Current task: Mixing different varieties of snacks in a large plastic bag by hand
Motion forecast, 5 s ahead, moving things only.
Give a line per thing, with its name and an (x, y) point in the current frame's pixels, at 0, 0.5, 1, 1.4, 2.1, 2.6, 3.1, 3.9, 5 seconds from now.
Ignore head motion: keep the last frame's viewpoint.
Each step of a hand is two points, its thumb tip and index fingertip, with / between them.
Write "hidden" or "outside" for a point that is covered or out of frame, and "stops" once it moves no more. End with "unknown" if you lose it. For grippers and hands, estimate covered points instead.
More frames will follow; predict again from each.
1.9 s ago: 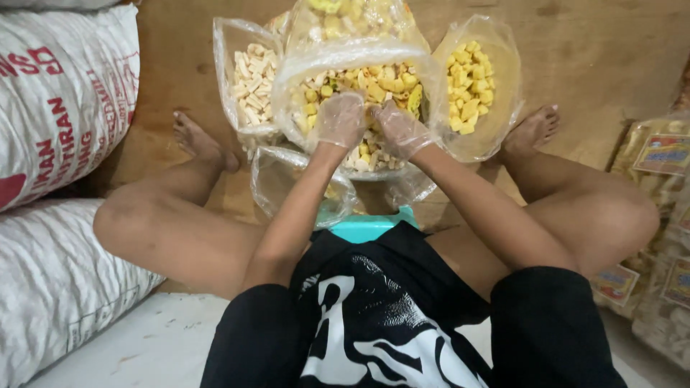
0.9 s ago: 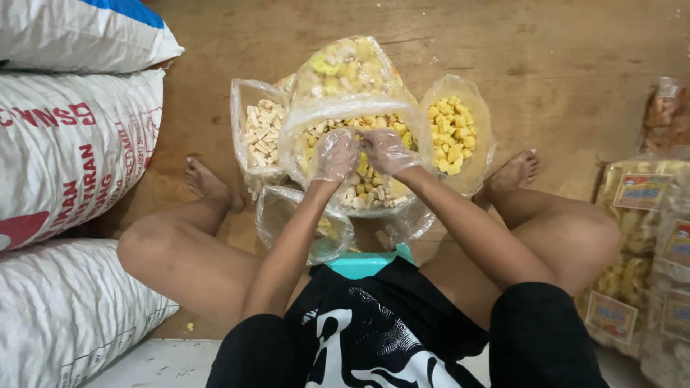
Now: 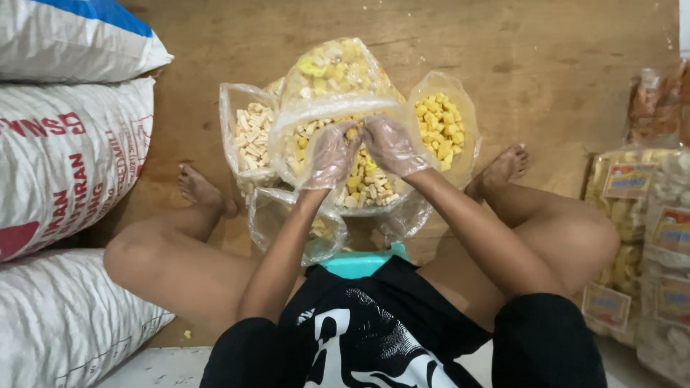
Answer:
handful of yellow snack cubes: (351, 134) (435, 121) hidden hidden hidden hidden hidden hidden hidden
handful of white snack sticks: hidden hidden hidden hidden hidden hidden (349, 126) (285, 128) hidden
left hand: (361, 139)/(360, 131) (435, 132)/(442, 120) (422, 115)/(430, 103) (368, 134)/(376, 130) (354, 159)/(357, 160) (362, 156)/(363, 158) (355, 150)/(353, 152) (265, 126)/(268, 119) (251, 120)/(261, 132)
right hand: (360, 136)/(366, 141) (442, 126)/(444, 120) (463, 105)/(464, 106) (414, 124)/(403, 125) (371, 148)/(369, 139) (363, 151)/(364, 150) (351, 140)/(357, 141) (263, 134)/(267, 130) (302, 120)/(307, 113)

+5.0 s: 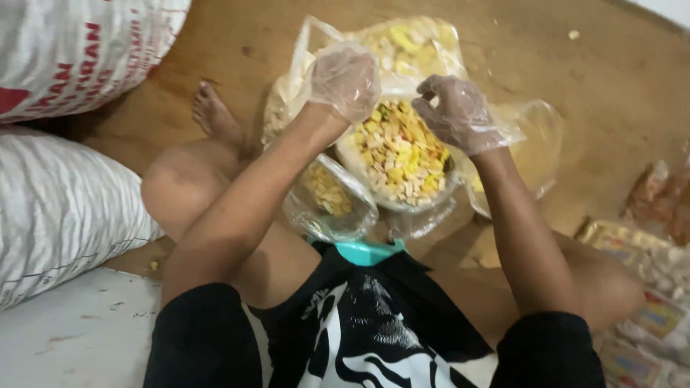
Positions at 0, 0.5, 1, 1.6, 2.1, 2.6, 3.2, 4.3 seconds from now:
left hand: (360, 80)/(365, 97) (386, 136)/(382, 136) (393, 113)/(394, 110) (385, 123)/(391, 113) (377, 124)/(386, 113) (388, 128)/(392, 117) (393, 124)/(393, 121) (475, 153)/(474, 139)
right hand: (416, 103)/(420, 97) (412, 145)/(410, 112) (414, 123)/(412, 126) (409, 134)/(411, 132) (403, 142)/(409, 128) (396, 150)/(403, 136) (422, 121)/(413, 118) (490, 140)/(482, 126)

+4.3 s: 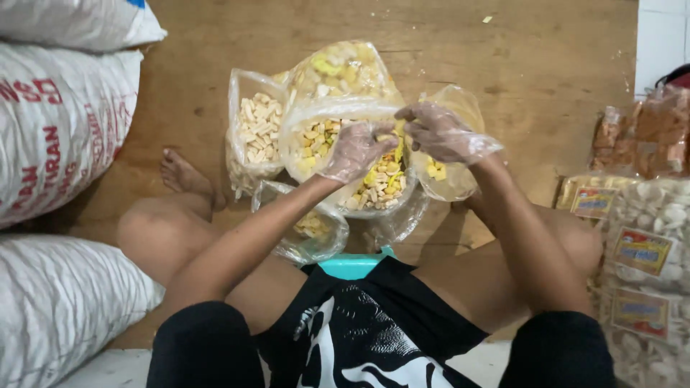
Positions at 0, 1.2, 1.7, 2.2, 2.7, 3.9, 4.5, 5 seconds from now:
handful of white snack sticks: hidden hidden hidden hidden hidden (359, 131) (367, 137) (358, 150)
left hand: (399, 145)/(396, 133) (467, 117)/(464, 114) (414, 97)/(427, 118) (352, 143)/(346, 135) (331, 124)/(332, 134) (356, 144)/(354, 155) (362, 146)/(362, 155) (361, 169)/(352, 179)
right hand: (409, 130)/(401, 120) (495, 116)/(499, 109) (457, 118)/(449, 124) (371, 154)/(372, 142) (374, 133)/(374, 135) (358, 140)/(357, 134) (364, 144)/(358, 133) (364, 159)/(363, 163)

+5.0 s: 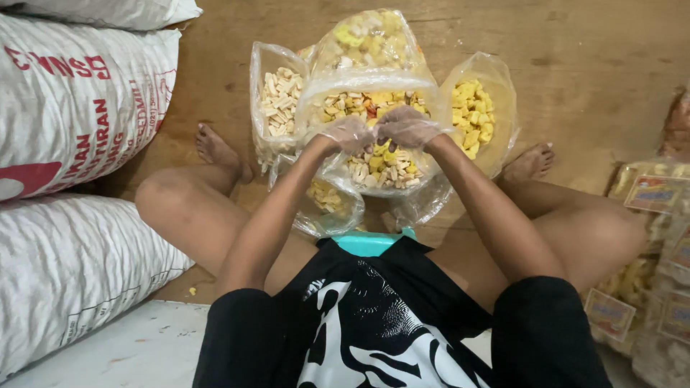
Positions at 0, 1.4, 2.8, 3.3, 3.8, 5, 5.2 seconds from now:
left hand: (376, 143)/(367, 153) (246, 64)/(256, 76) (367, 111)/(364, 121) (347, 123)/(346, 126) (345, 108)/(340, 118) (359, 122)/(356, 124) (358, 122)/(354, 123)
right hand: (378, 132)/(378, 136) (247, 49)/(254, 63) (384, 102)/(377, 101) (375, 154)/(373, 118) (387, 131)/(385, 120) (362, 126)/(367, 124) (363, 122)/(366, 122)

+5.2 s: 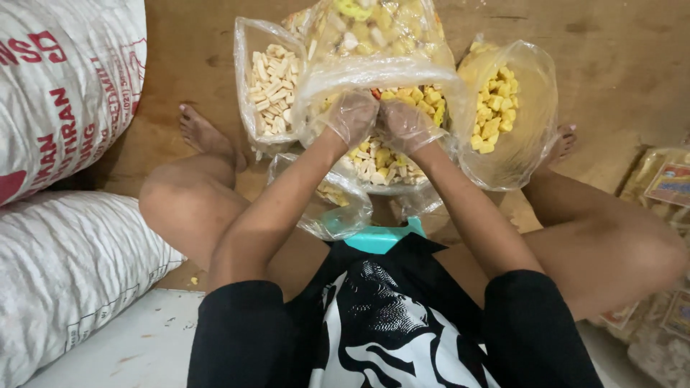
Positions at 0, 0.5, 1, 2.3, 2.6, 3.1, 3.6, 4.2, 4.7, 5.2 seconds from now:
handful of white snack sticks: hidden (378, 87) (356, 66) hidden hidden hidden hidden hidden hidden hidden
left hand: (370, 113)/(365, 114) (382, 110)/(378, 118) (306, 59)/(319, 57) (220, 103)/(220, 112) (268, 108)/(270, 107) (368, 133)/(359, 133) (330, 89)/(339, 91) (351, 108)/(356, 107) (350, 112)/(352, 111) (350, 117)/(350, 113)
right hand: (378, 119)/(380, 116) (384, 118)/(384, 110) (366, 83)/(355, 64) (274, 63)/(267, 58) (335, 66)/(335, 68) (410, 136)/(404, 116) (417, 95)/(410, 91) (358, 117)/(363, 105) (361, 117)/(363, 102) (370, 109)/(374, 102)

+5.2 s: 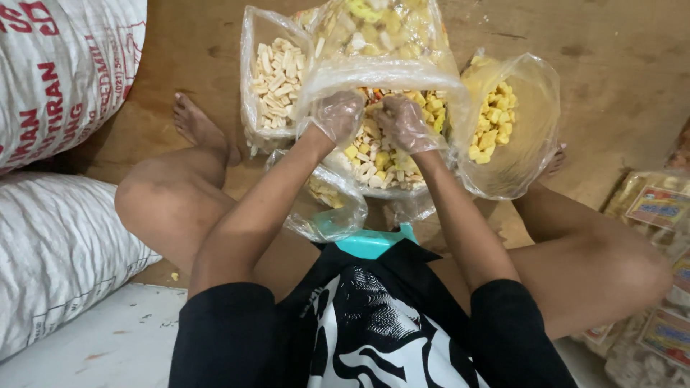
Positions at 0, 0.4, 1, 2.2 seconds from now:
handful of mixed snack pieces: (374, 108) (375, 98) (380, 107) (353, 119)
left hand: (352, 124)/(352, 120) (374, 116)/(379, 105) (370, 120)/(386, 105) (351, 115)/(343, 122)
right hand: (373, 118)/(377, 111) (371, 105)/(379, 113) (382, 107)/(381, 113) (350, 125)/(351, 124)

